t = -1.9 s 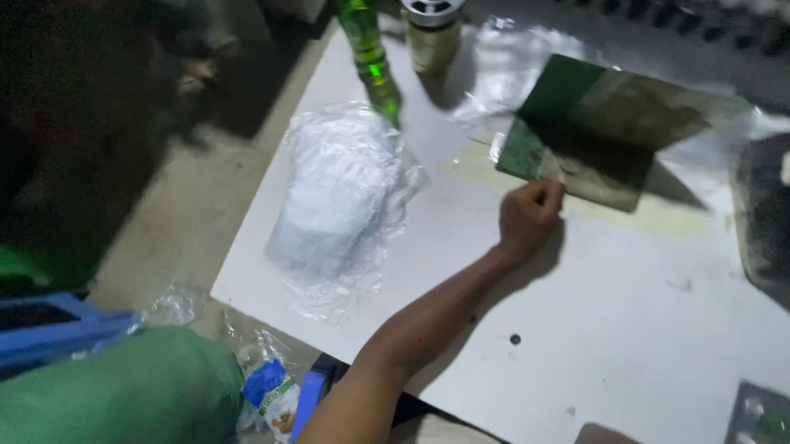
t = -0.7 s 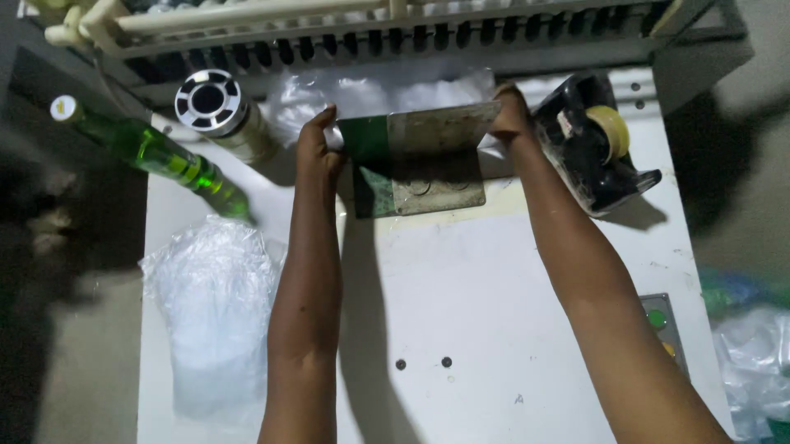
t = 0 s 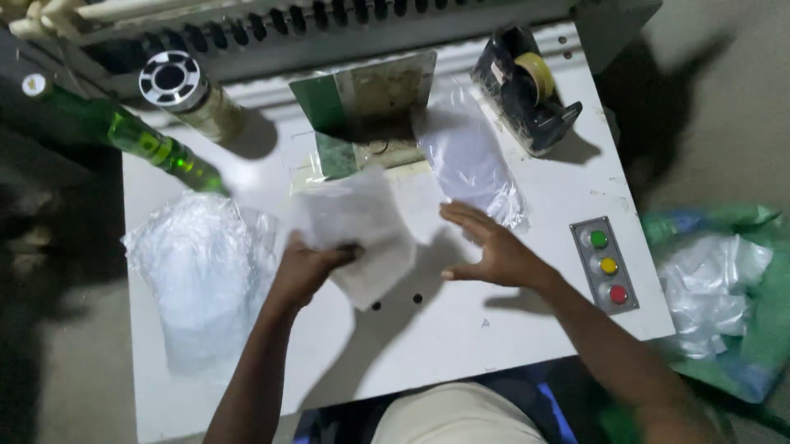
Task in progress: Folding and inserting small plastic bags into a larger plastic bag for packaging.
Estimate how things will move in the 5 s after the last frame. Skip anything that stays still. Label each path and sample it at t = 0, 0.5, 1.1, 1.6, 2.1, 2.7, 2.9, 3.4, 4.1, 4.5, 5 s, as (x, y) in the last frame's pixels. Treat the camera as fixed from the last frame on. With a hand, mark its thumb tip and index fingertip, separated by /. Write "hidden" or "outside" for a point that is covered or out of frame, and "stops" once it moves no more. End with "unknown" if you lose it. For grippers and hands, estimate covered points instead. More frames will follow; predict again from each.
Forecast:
bundle of small clear plastic bags: (355, 232) (417, 287) (391, 276) (392, 290) (401, 287) (415, 300) (415, 302) (471, 257) (416, 306) (415, 320) (403, 311)
clear plastic packaging bag: hidden hidden hidden hidden hidden hidden (210, 302) (294, 286) (379, 299) (369, 290) (403, 294)
left hand: (368, 248)/(352, 231) (391, 284)/(384, 277) (381, 277)/(366, 264) (391, 287)/(392, 280) (251, 335)/(235, 333) (211, 341)/(208, 344) (221, 333)/(207, 337) (297, 315)/(302, 323) (363, 347)/(367, 342) (362, 323)/(355, 325) (377, 309)/(371, 307)
right hand: (447, 275)/(441, 217) (426, 280)/(418, 268) (403, 321)/(389, 285) (402, 307)/(410, 270) (411, 291)/(410, 274) (425, 303)/(424, 288) (422, 304)/(423, 288) (480, 267)/(487, 250) (432, 315)/(415, 303) (422, 331)/(416, 303) (422, 320)/(418, 301)

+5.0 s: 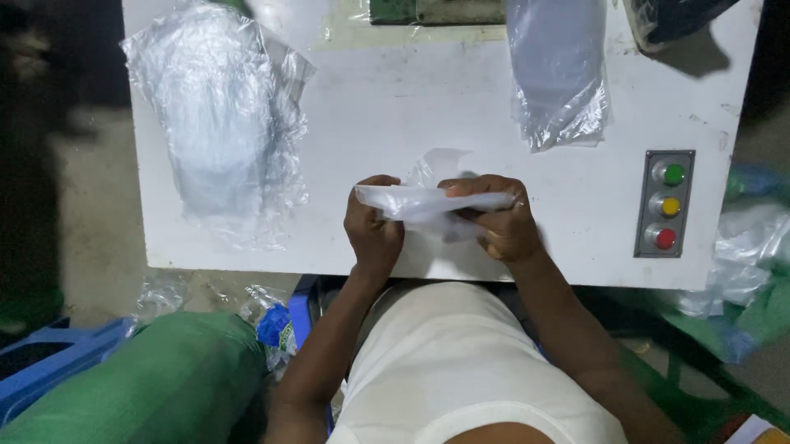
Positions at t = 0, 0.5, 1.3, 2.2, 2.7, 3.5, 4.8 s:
bundle of small clear plastic bags: (434, 202) (455, 175) (407, 170) (387, 88) (380, 89) stops
bundle of small clear plastic bags: (558, 68) (558, 68) (558, 68) (552, 38) (508, 117) (465, 213) (485, 167)
clear plastic packaging bag: (438, 185) (436, 156) (401, 171) (380, 87) stops
left hand: (405, 195)/(398, 191) (417, 196)/(413, 189) (448, 210)/(449, 198) (392, 106)/(373, 65) (436, 161)/(408, 120) (425, 226)/(446, 210) (423, 182)/(404, 165)
right hand: (454, 217)/(455, 196) (465, 183)/(468, 159) (449, 172)/(447, 176) (576, 37)/(630, 0) (511, 110)/(520, 92) (474, 227)/(467, 204) (486, 179)/(487, 184)

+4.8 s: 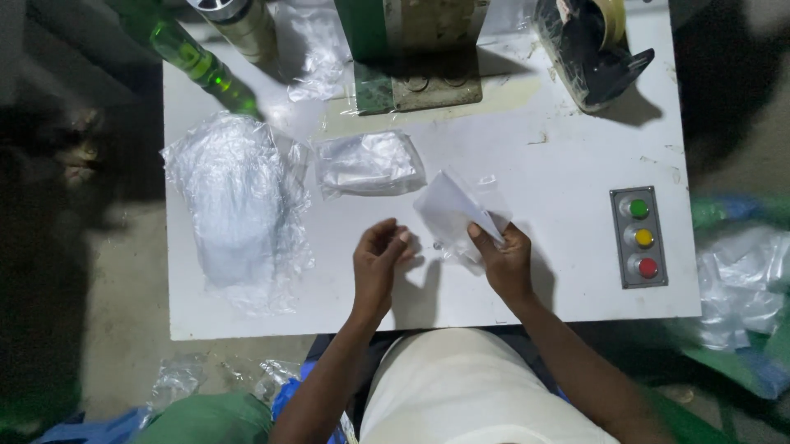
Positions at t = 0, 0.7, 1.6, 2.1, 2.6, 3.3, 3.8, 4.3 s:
bundle of small clear plastic bags: (459, 217) (451, 256) (495, 240) (494, 246) (555, 223) (485, 247) (478, 253) (483, 254)
clear plastic packaging bag: hidden hidden hidden hidden (421, 250) (438, 262) (419, 275) (409, 277)
left hand: (410, 235)/(394, 223) (438, 254)/(426, 238) (259, 264)/(241, 262) (234, 258)/(234, 254) (402, 236)/(405, 244) (407, 253)/(402, 250) (386, 267)/(385, 265) (374, 269)/(371, 274)
right hand: (466, 228)/(468, 232) (440, 277)/(444, 251) (491, 239)/(496, 223) (492, 247)/(496, 234) (543, 227)/(561, 208) (509, 255)/(477, 238) (474, 266)/(475, 244) (489, 259)/(478, 240)

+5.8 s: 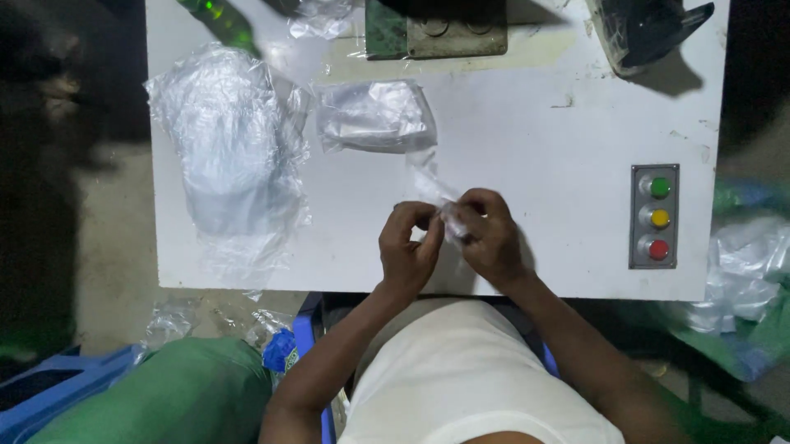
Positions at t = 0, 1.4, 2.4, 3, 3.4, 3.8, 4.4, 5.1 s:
bundle of small clear plastic bags: (439, 200) (467, 190) (454, 191) (463, 192) (463, 192) (463, 192) (463, 192) (469, 198)
clear plastic packaging bag: (432, 187) (471, 190) (459, 192) (467, 193) (467, 193) (467, 193) (467, 193) (474, 198)
left hand: (442, 213)/(439, 216) (452, 219)/(451, 182) (426, 224)/(427, 205) (430, 226)/(438, 214) (424, 234)/(433, 221) (425, 234)/(430, 221) (356, 371)/(363, 367) (474, 212)/(475, 206)
right hand: (460, 216)/(454, 212) (430, 209)/(426, 175) (619, 137)/(667, 114) (603, 128)/(634, 110) (610, 119)/(611, 119) (592, 158)/(586, 165) (561, 167)/(555, 186) (524, 203)/(538, 165)

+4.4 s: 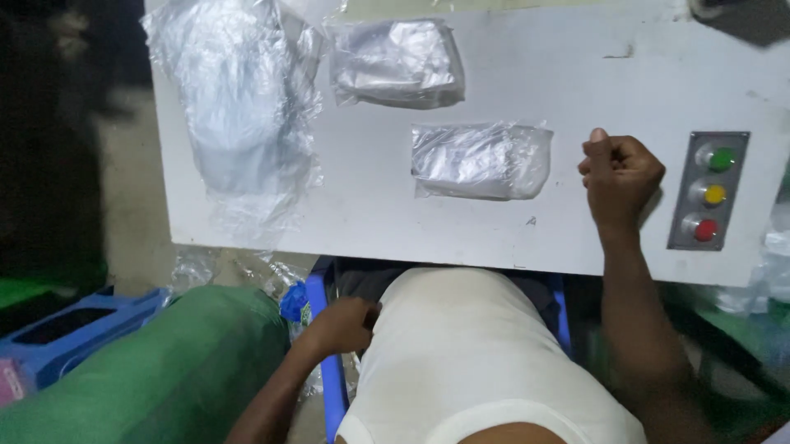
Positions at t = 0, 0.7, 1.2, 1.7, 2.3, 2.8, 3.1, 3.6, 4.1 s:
bundle of small clear plastic bags: (479, 160) (487, 164) (474, 173) (464, 172) (460, 167) (391, 101) stops
clear plastic packaging bag: (484, 160) (492, 165) (474, 176) (464, 175) (457, 174) (388, 106) stops
bundle of small clear plastic bags: outside outside outside outside outside outside outside outside (419, 86)
bundle of small clear plastic bags: hidden hidden hidden hidden hidden outside outside outside (547, 82)
left hand: (362, 336)/(369, 332) (492, 181)/(493, 174) (458, 180)/(458, 153) (505, 204)/(496, 159) (450, 147)/(451, 147) outside outside outside (413, 114)/(406, 88)
right hand: (596, 131)/(586, 153) (549, 171)/(570, 129) (459, 195)/(467, 152) (437, 183)/(441, 154) (463, 160)/(466, 154) outside outside outside (523, 163)/(527, 88)

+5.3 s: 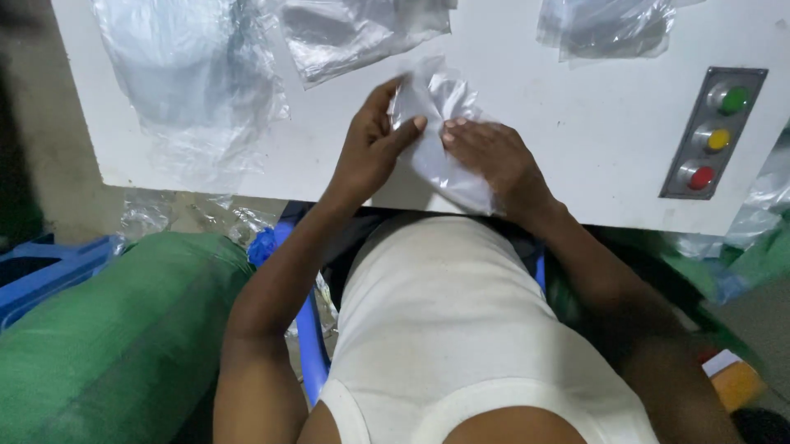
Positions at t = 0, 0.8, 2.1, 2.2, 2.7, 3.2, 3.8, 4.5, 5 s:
bundle of small clear plastic bags: (444, 133) (522, 117) (562, 127) (630, 113) (489, 161) (459, 158) (501, 151) (438, 184) (419, 183)
clear plastic packaging bag: hidden hidden (381, 168) (422, 156) (438, 125) (405, 123) (400, 116) (397, 121) (432, 201)
left hand: (424, 126)/(412, 94) (426, 342)/(421, 271) (352, 120)/(363, 117) (389, 111)/(401, 133) (407, 178)/(400, 130) (371, 142)/(368, 149) (351, 154)/(342, 142) (337, 166)/(333, 149) (389, 158)/(384, 148)
right hand: (457, 186)/(449, 137) (516, 132)/(533, 100) (560, 130)/(575, 105) (615, 125)/(631, 115) (482, 174)/(478, 151) (460, 185)/(456, 157) (501, 161)/(497, 134) (445, 187)/(430, 166) (427, 195)/(419, 165)

